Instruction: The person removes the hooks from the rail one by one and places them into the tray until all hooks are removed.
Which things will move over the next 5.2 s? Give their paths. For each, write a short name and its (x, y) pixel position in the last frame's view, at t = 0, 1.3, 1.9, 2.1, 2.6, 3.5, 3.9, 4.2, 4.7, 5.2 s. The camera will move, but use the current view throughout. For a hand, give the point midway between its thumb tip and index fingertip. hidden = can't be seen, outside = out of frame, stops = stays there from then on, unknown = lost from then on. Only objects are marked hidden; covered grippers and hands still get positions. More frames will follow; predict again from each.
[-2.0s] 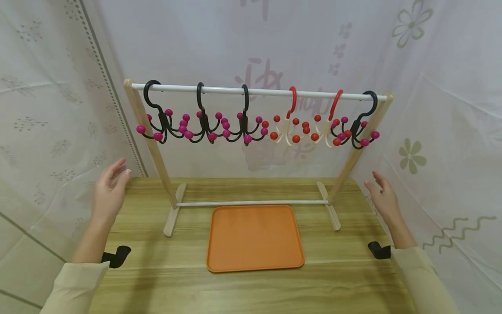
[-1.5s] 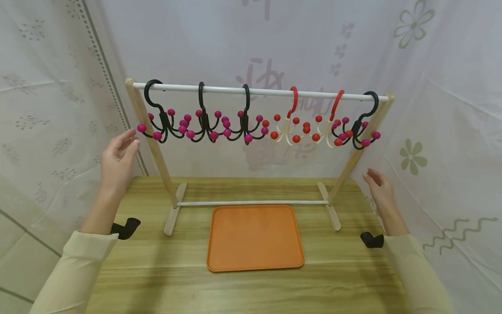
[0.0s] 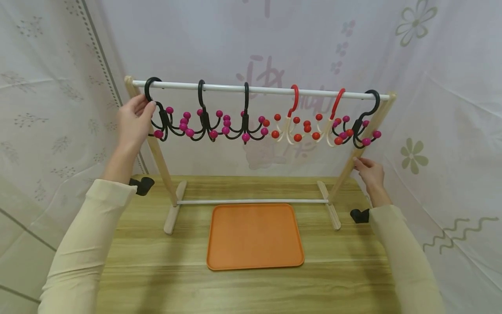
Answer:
black hook with pink balls: (163, 117) (161, 111) (162, 116) (165, 127) (175, 154) (202, 185) (213, 195) (221, 201) (228, 208) (228, 214)
left hand: (142, 95) (145, 82) (145, 88) (150, 103) (162, 134) (194, 171) (205, 182) (215, 190) (221, 198) (222, 205)

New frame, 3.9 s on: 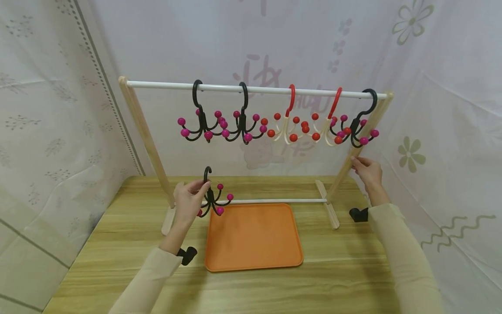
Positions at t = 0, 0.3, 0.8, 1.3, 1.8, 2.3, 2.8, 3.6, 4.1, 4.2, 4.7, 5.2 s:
black hook with pink balls: (211, 196) (219, 203) (226, 209) (227, 215) stops
left hand: (203, 183) (212, 191) (219, 199) (220, 206) (223, 209) (219, 207) (195, 181) (172, 125) (176, 107) (177, 104) (182, 94) (190, 94)

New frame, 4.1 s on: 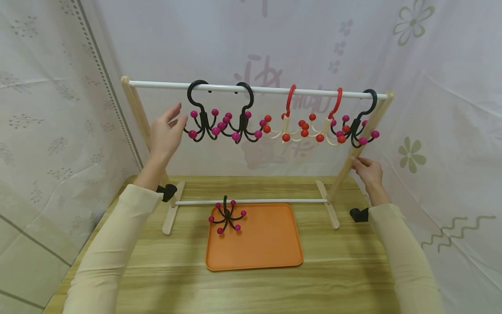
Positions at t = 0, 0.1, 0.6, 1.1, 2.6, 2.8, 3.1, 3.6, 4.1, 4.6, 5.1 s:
black hook with pink balls: (204, 119) (204, 119) (204, 118) (203, 118) (189, 136) (194, 145) (200, 153) (216, 172) (234, 185) (251, 197) (252, 206)
left hand: (176, 107) (177, 104) (182, 94) (190, 94) (182, 114) (189, 125) (195, 136) (211, 157) (231, 173) (248, 188) (249, 197)

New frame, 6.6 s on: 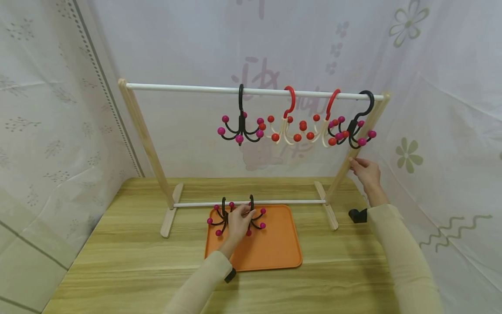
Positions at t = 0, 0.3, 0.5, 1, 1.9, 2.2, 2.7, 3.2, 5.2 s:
left hand: (249, 212) (249, 215) (249, 215) (244, 203) (228, 153) (226, 144) (228, 124) (234, 109) (231, 100)

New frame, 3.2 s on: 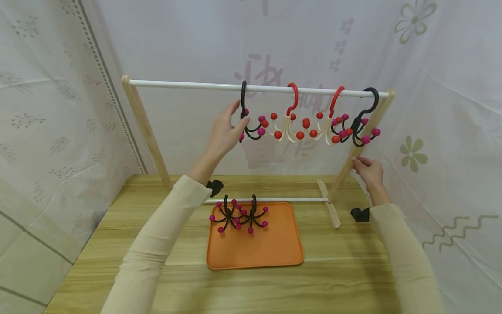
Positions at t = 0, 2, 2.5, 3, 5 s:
black hook with pink balls: (244, 120) (237, 121) (241, 143) (253, 163) (281, 210)
left hand: (238, 106) (235, 98) (240, 125) (253, 149) (279, 202)

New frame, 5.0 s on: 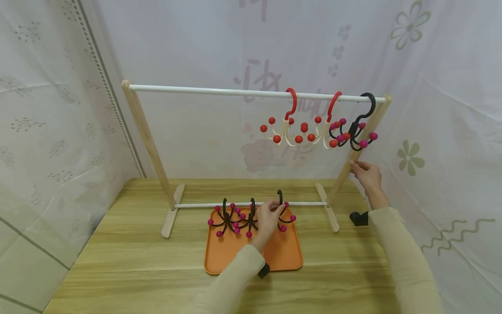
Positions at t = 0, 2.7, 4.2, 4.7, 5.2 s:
left hand: (278, 205) (185, 151) (144, 143) stops

